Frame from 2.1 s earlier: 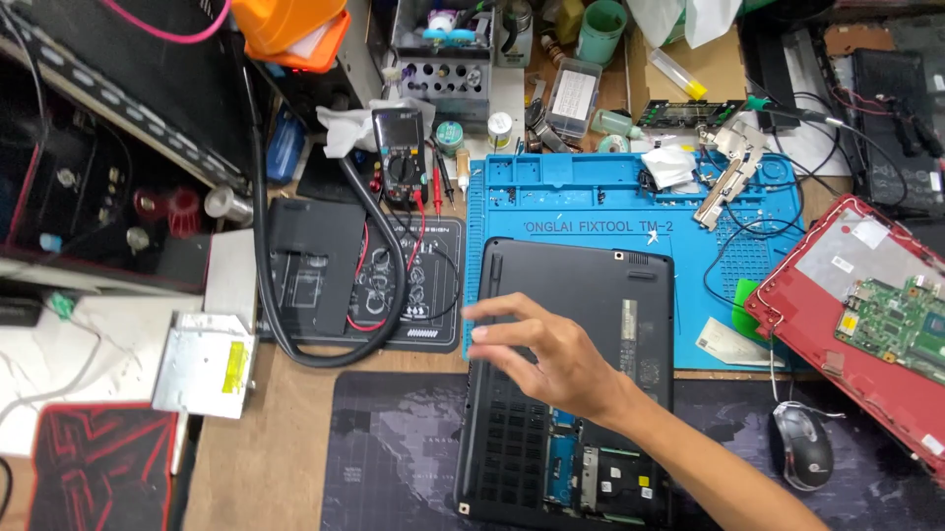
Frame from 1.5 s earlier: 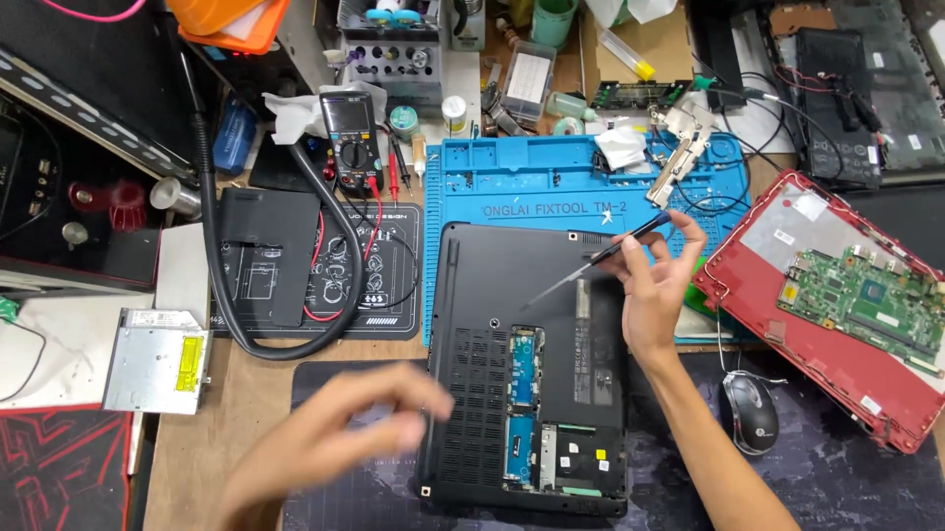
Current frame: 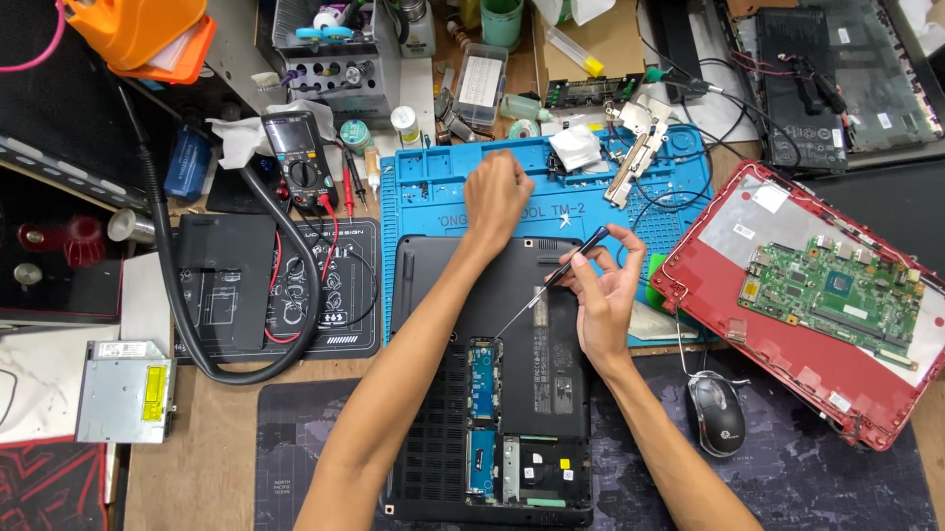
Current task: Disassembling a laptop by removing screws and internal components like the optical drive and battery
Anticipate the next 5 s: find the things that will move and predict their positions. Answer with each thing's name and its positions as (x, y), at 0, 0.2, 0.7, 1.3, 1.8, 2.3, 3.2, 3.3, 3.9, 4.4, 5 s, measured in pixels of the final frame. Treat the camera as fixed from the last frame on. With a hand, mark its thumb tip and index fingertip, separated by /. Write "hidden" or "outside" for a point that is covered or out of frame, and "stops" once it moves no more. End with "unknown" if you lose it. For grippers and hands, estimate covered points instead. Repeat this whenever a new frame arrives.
black and blue screwdriver: (558, 274) (558, 276) (560, 268) (580, 321) (566, 295) (623, 287) (647, 293) (649, 296) (648, 290) (617, 279) (592, 270)
left hand: (515, 179)/(516, 179) (513, 171)/(515, 171) (482, 179)/(479, 176) (402, 334)/(400, 334) (391, 338)/(392, 338) (498, 319)/(509, 312) (532, 306)/(549, 299) (532, 304)/(551, 297) (525, 302)/(543, 297) (558, 321)/(547, 263) (557, 316)/(548, 263)
right hand: (579, 255)/(613, 228) (580, 255)/(614, 228) (584, 253)/(602, 225) (609, 290)/(599, 272) (584, 263)/(577, 248) (657, 279)/(676, 257) (684, 286)/(707, 277) (683, 285)/(708, 279) (674, 277)/(702, 277) (630, 278)/(675, 270) (587, 264)/(618, 252)

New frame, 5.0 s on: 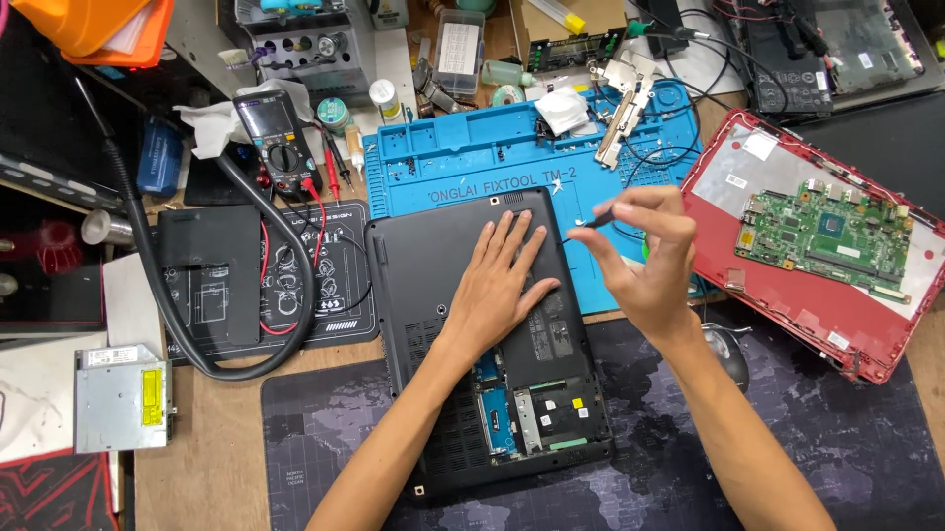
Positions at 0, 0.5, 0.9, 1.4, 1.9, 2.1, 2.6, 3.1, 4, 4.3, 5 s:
black and blue screwdriver: (596, 223) (575, 214) (575, 215) (575, 218) (585, 220) (583, 214) (586, 220) (576, 214) (217, 126) (194, 96) hidden
left hand: (559, 280)/(546, 227) (556, 279)/(544, 227) (555, 279)/(544, 228) (554, 279)/(543, 228) (553, 278)/(543, 227) (554, 279)/(543, 228) (553, 279)/(544, 228) (525, 280)/(525, 245) (353, 247)/(358, 229) (346, 245)/(352, 230) (291, 238)/(302, 229)
right hand: (591, 218)/(623, 200) (593, 200)/(598, 189) (591, 202)/(600, 195) (588, 203)/(608, 192) (595, 200)/(624, 190) (601, 195)/(618, 187) (595, 202)/(624, 190) (588, 202)/(609, 184) (224, 139)/(221, 142) (204, 105)/(207, 112) (242, 165)/(193, 123)

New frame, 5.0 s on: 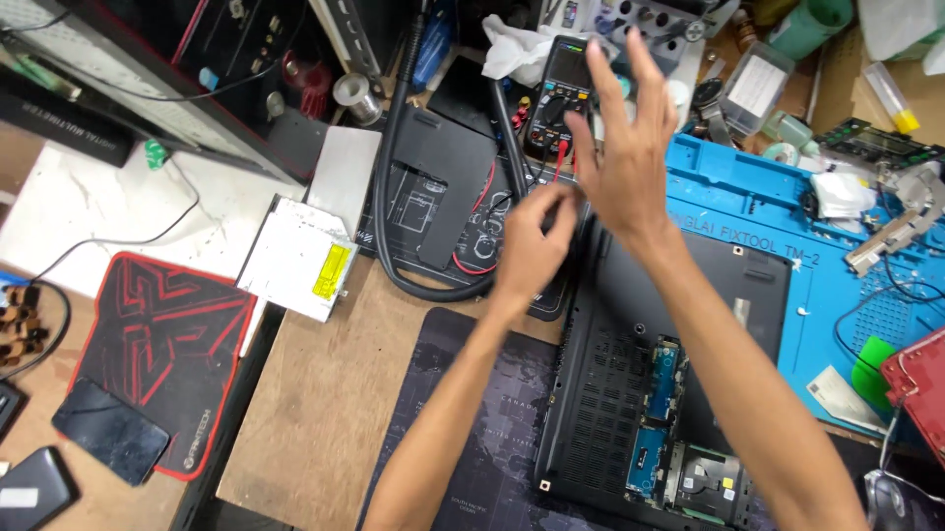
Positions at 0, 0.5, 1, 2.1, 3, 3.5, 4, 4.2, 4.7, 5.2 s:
black laptop: (672, 376) (672, 376) (672, 376) (672, 376) (648, 377) (660, 371) (654, 372) (659, 376) stops
silver optical drive with yellow label: (298, 260) (306, 258) (315, 245) (671, 296) (730, 307) (798, 245) (941, 150) (887, 157) (841, 170) (815, 187)
left hand: (570, 199)/(581, 195) (264, 211)/(251, 208) (270, 217)/(268, 194) (671, 259)/(670, 263) (631, 254)/(614, 235) (644, 283)/(623, 228) (584, 278)/(595, 268) (592, 287)/(606, 267) (597, 288)/(612, 267) (603, 290)/(617, 266)
right hand: (574, 110)/(588, 54) (356, 294)/(347, 273) (359, 277)/(375, 239) (738, 260)/(730, 295) (826, 282)/(789, 316) (902, 259)/(844, 256) outside outside outside/(935, 106) (919, 134)/(897, 123)

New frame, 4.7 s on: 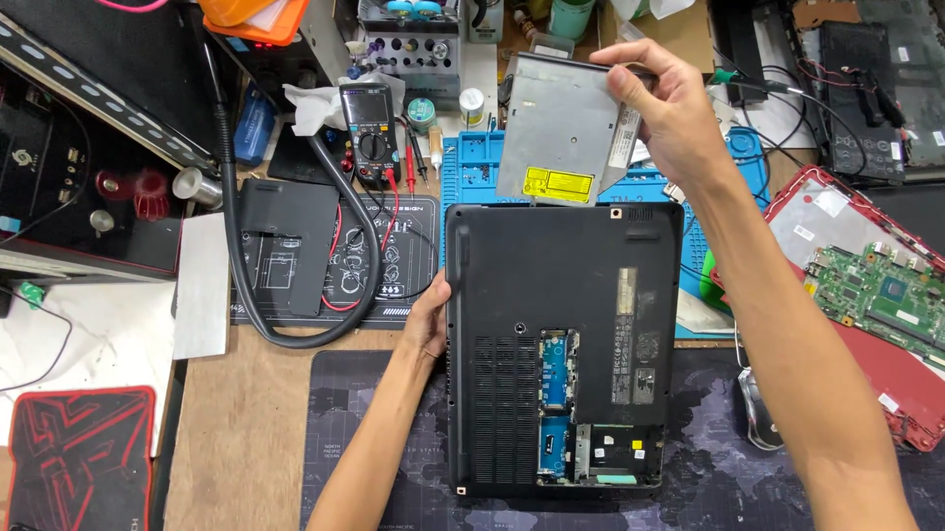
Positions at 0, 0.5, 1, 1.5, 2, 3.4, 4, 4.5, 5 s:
black laptop: (558, 347) (559, 348) (561, 349) (558, 349) (559, 348) (553, 350) (554, 338) (524, 347) (534, 342)
silver optical drive with yellow label: (569, 130) (557, 150) (542, 156) (540, 179) (536, 204) (534, 207) (493, 205) (460, 218) (463, 209)
left hand: (449, 288)/(468, 264) (451, 288)/(471, 262) (452, 290)/(471, 261) (455, 285)/(466, 256) (457, 283)/(465, 253) (455, 287)/(460, 250) (420, 297)/(427, 255) (428, 235)/(432, 208) (432, 200)/(444, 186)
right hand: (609, 70)/(596, 62) (587, 88)/(575, 83) (563, 98)/(552, 92) (561, 154)/(555, 141) (560, 249)/(547, 188) (605, 256)/(630, 225) (614, 249)/(620, 235) (574, 244)/(587, 232) (583, 240)/(591, 229)

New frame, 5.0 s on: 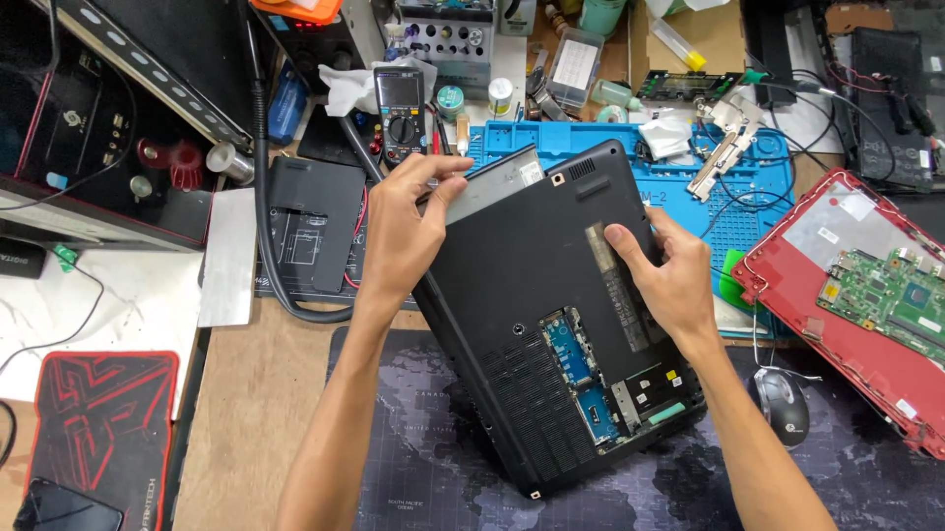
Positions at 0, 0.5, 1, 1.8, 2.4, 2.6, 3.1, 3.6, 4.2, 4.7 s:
black and blue screwdriver: hidden hidden hidden hidden hidden hidden hidden hidden (381, 54) (585, 134)
left hand: (464, 175)/(476, 161) (451, 192)/(466, 179) (442, 202)/(465, 208) (485, 318)/(480, 304) (503, 244)/(489, 231) (510, 239)/(493, 225) (488, 227)/(492, 220) (449, 208)/(463, 201) (432, 199)/(447, 203) (441, 201)/(457, 200)
right hand: (607, 224)/(615, 215) (671, 222)/(635, 231) (661, 225)/(625, 233) (651, 250)/(656, 238) (657, 302)/(666, 328) (659, 292)/(675, 328) (651, 278)/(680, 318) (497, 210)/(496, 218) (409, 101)/(371, 51) (596, 113)/(622, 64)

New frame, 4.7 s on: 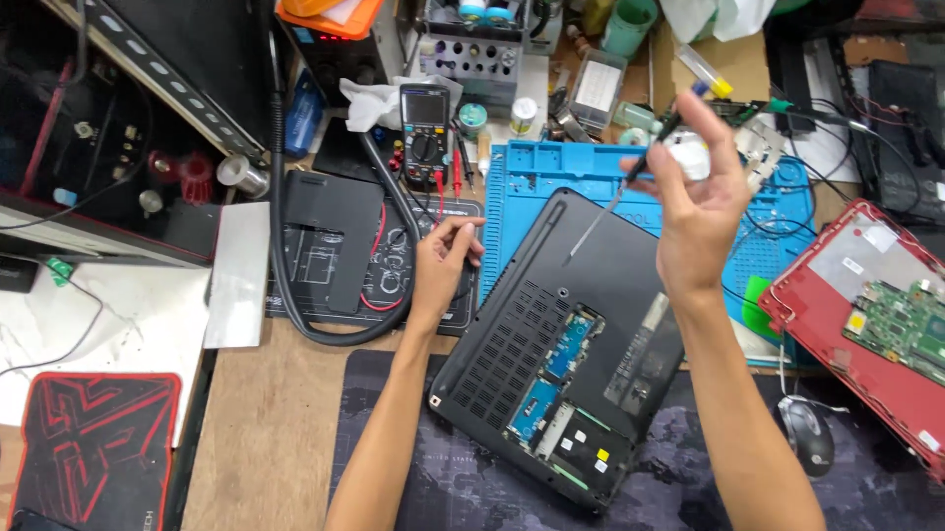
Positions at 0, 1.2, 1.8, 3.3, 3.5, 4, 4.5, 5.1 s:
black and blue screwdriver: (638, 167) (668, 261) (678, 255) (680, 237) (686, 233) (693, 242) (640, 269) (607, 277)
left hand: (472, 225)/(487, 223) (621, 191)/(627, 187) (631, 174)/(633, 176) (579, 214)/(582, 224) (583, 217)/(587, 220) (559, 266)/(566, 250) (552, 288)/(558, 259) (550, 288)/(554, 258)
right hand: (651, 146)/(682, 99) (694, 240)/(696, 225) (701, 238)/(703, 224) (714, 238)/(724, 240) (722, 234)/(731, 233) (733, 236)/(779, 224) (645, 267)/(688, 241) (596, 282)/(626, 261)

